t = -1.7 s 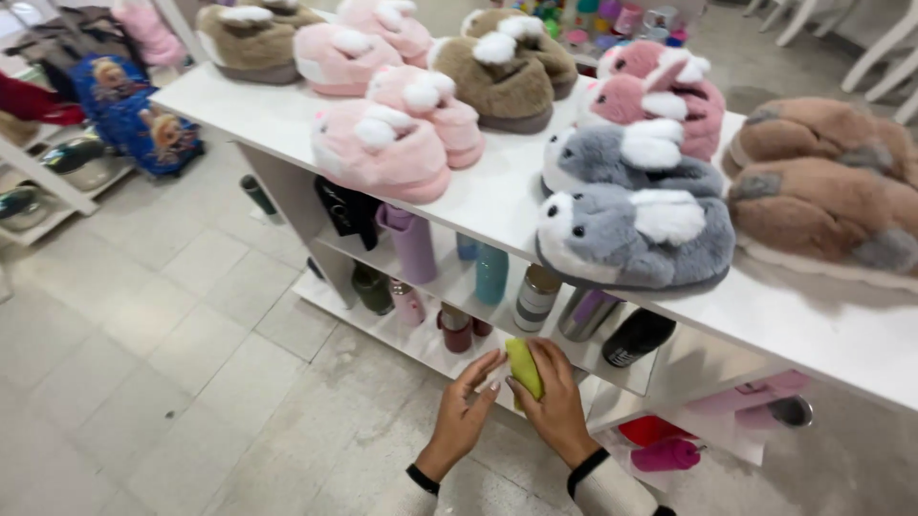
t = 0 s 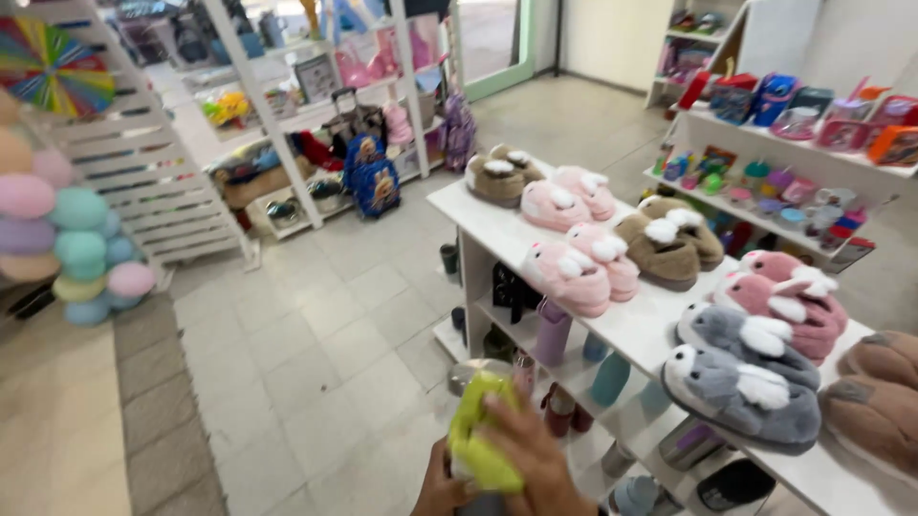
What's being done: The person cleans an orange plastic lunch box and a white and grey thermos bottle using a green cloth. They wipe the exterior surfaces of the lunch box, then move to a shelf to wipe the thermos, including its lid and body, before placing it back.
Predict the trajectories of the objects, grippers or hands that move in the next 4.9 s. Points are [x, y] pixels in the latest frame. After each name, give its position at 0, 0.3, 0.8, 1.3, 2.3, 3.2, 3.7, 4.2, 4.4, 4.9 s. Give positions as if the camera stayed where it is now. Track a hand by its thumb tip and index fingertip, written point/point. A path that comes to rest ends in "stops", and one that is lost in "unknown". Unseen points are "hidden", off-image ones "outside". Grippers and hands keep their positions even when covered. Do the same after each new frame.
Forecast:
green cloth: [483, 433] [426, 454] [312, 352] [375, 485] [380, 347] [385, 364] [362, 406] [321, 468] [341, 429] [356, 431]
white and grey thermos bottle: [480, 451] [418, 409] [351, 419] [216, 419] [270, 365] [260, 364] [268, 384] [220, 417] [221, 427] [200, 437]
left hand: outside/[485, 460] [385, 417]/[415, 382] [303, 439]/[344, 399] [154, 453]/[205, 399] [208, 383]/[269, 347] [195, 392]/[267, 346] [206, 413]/[270, 362] [155, 474]/[231, 399] [152, 484]/[222, 406] [119, 513]/[198, 416]
right hand: [499, 456]/[482, 430] [457, 477]/[423, 456] [315, 379]/[282, 345] [399, 465]/[356, 486] [362, 361]/[366, 312] [383, 370]/[364, 345] [356, 450]/[338, 394] [316, 505]/[291, 496] [332, 454]/[315, 448] [356, 459]/[330, 436]

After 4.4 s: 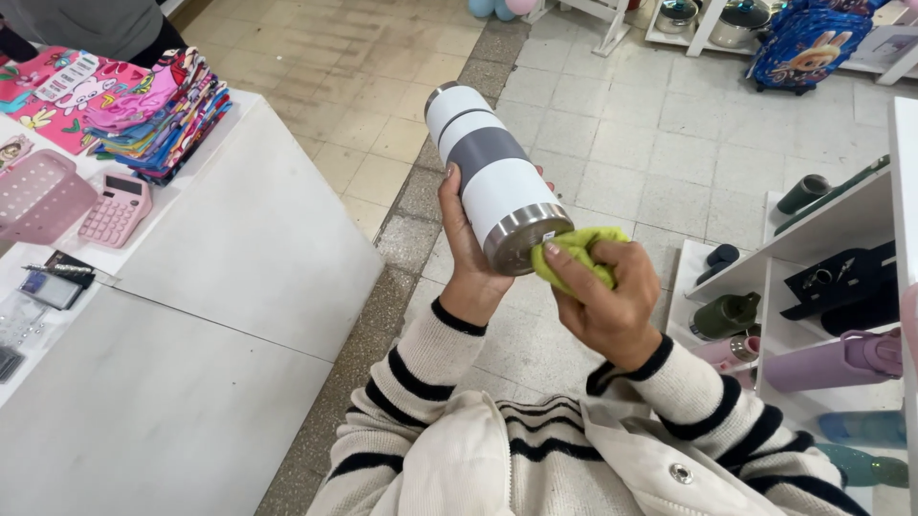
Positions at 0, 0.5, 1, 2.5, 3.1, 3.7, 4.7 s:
green cloth: [577, 258] [581, 269] [585, 271] [574, 276] [574, 276] [522, 318] [506, 277]
white and grey thermos bottle: [492, 171] [476, 166] [480, 165] [477, 169] [478, 172] [481, 175] [397, 320]
left hand: [450, 170]/[515, 158] [425, 170]/[499, 150] [424, 167]/[508, 154] [423, 174]/[511, 160] [424, 176]/[511, 161] [427, 179]/[514, 164] [424, 350]/[406, 291]
right hand: [551, 266]/[552, 252] [560, 286]/[564, 254] [558, 287]/[571, 252] [550, 292]/[561, 256] [550, 291]/[561, 258] [517, 340]/[512, 290] [503, 286]/[494, 256]

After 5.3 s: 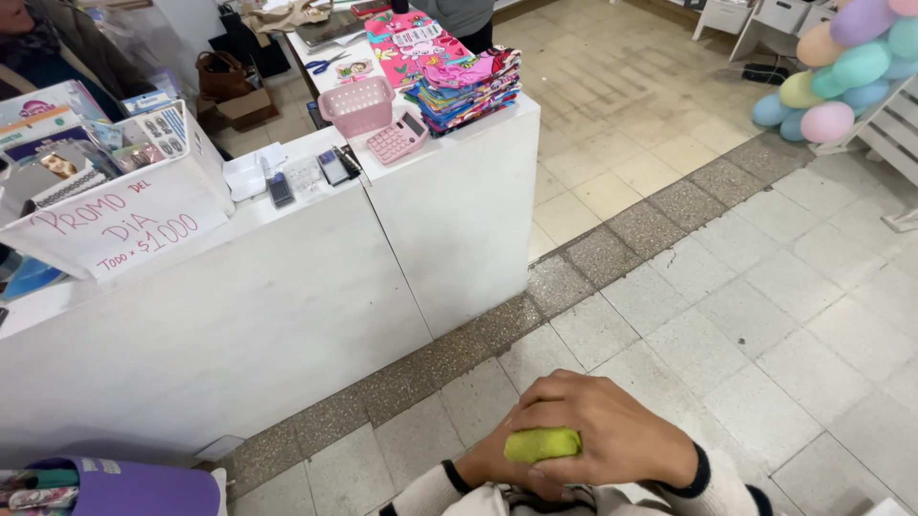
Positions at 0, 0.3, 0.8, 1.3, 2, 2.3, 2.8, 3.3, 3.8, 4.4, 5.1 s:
green cloth: [542, 444] [539, 391] [566, 352] [557, 356] [536, 366] [544, 336] [544, 349] [543, 337] [525, 371] [533, 324] [558, 355]
white and grey thermos bottle: [541, 476] [539, 448] [555, 443] [564, 459] [528, 447] [549, 451] [545, 451] [531, 424] [518, 417] [518, 400] [518, 398]
left hand: [563, 496]/[579, 407] [556, 463]/[564, 405] [543, 430]/[587, 387] [543, 423]/[603, 418] [523, 437]/[561, 382] [517, 478]/[575, 423] [535, 461]/[595, 425] [525, 386]/[506, 338] [480, 353]/[515, 349] [491, 359]/[513, 353] [480, 353]/[513, 345]
right hand: [540, 474]/[516, 435] [537, 428]/[521, 383] [566, 372]/[550, 339] [591, 392]/[530, 361] [526, 404]/[511, 346] [588, 401]/[507, 320] [558, 402]/[508, 339] [520, 353]/[516, 320] [511, 386]/[505, 357] [521, 324]/[514, 303] [541, 354]/[533, 335]

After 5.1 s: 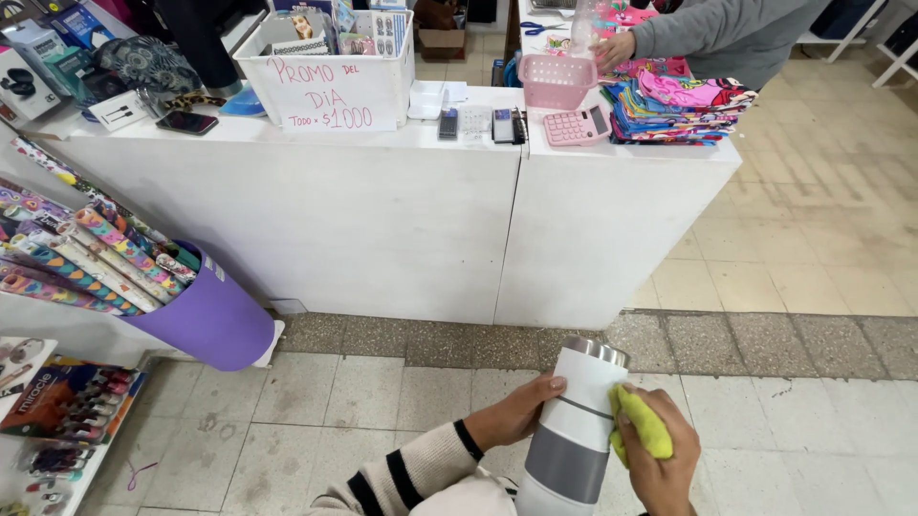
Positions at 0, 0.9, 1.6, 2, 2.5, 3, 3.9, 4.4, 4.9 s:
green cloth: [640, 424] [608, 421] [633, 383] [659, 396] [620, 424] [622, 421] [665, 406] [671, 420] [688, 378]
white and grey thermos bottle: [574, 437] [576, 440] [580, 450] [555, 427] [561, 430] [575, 488] [594, 479] [589, 493] [606, 444]
left hand: [563, 375]/[593, 385] [573, 389]/[603, 383] [576, 396]/[606, 389] [543, 357]/[594, 372] [552, 378]/[595, 375] [595, 491]/[627, 439] outside/[604, 451] [541, 510]/[619, 509] [605, 486]/[629, 418]
right hand: [621, 412]/[624, 390] [589, 425]/[589, 393] [619, 377]/[623, 349] [646, 395]/[646, 366] [593, 423]/[591, 402] [605, 426]/[584, 395] [638, 435]/[623, 375] [663, 504]/[633, 388] [652, 387]/[652, 347]

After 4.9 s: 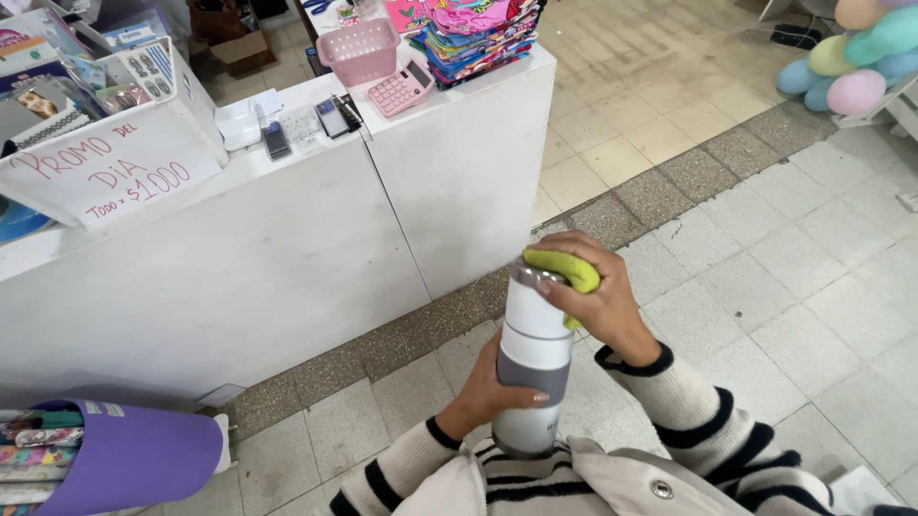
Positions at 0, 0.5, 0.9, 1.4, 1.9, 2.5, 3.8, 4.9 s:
green cloth: [567, 272] [547, 301] [578, 350] [561, 340] [601, 312] [575, 301] [598, 295] [565, 322]
white and grey thermos bottle: [534, 361] [500, 267] [471, 223] [493, 242] [471, 244] [525, 337] [527, 388] [522, 406]
left hand: [544, 397]/[544, 329] [480, 261]/[520, 253] [425, 210]/[493, 211] [448, 229]/[520, 227] [424, 239]/[500, 220] [494, 321]/[549, 300] [512, 376]/[557, 325] [512, 325]/[535, 311]
right hand: [542, 295]/[530, 260] [527, 318]/[525, 292] [556, 382]/[556, 358] [532, 349]/[530, 342] [568, 318]/[569, 310] [558, 292]/[562, 277] [547, 321]/[572, 250] [530, 315]/[532, 293]

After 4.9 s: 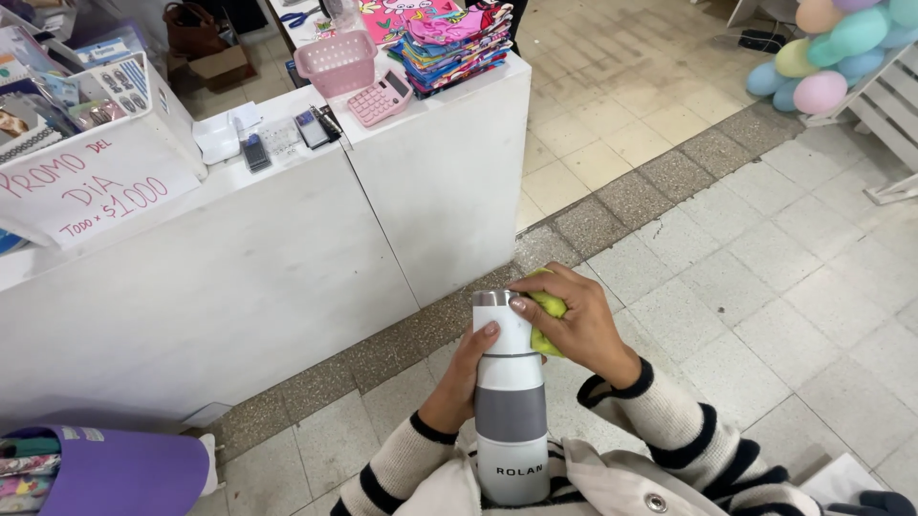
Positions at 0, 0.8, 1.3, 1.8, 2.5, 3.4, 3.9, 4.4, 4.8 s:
green cloth: [546, 315] [549, 352] [547, 379] [548, 343] [551, 353] [554, 349] [564, 336] [604, 351] [600, 364]
white and grey thermos bottle: [509, 401] [515, 393] [511, 393] [519, 394] [517, 393] [518, 390] [522, 389] [524, 380] [523, 397]
left hand: [495, 321]/[518, 306] [495, 306]/[495, 279] [488, 305]/[491, 283] [501, 306]/[504, 285] [503, 309]/[507, 285] [508, 304]/[508, 281] [497, 303]/[514, 278] [520, 316]/[515, 271] [513, 327]/[507, 287]
right hand: [512, 310]/[513, 289] [531, 335]/[517, 323] [517, 363]/[503, 348] [522, 323]/[519, 302] [528, 340]/[521, 320] [526, 325]/[519, 315] [542, 324]/[544, 299] [525, 391]/[505, 374] [510, 391]/[496, 377]

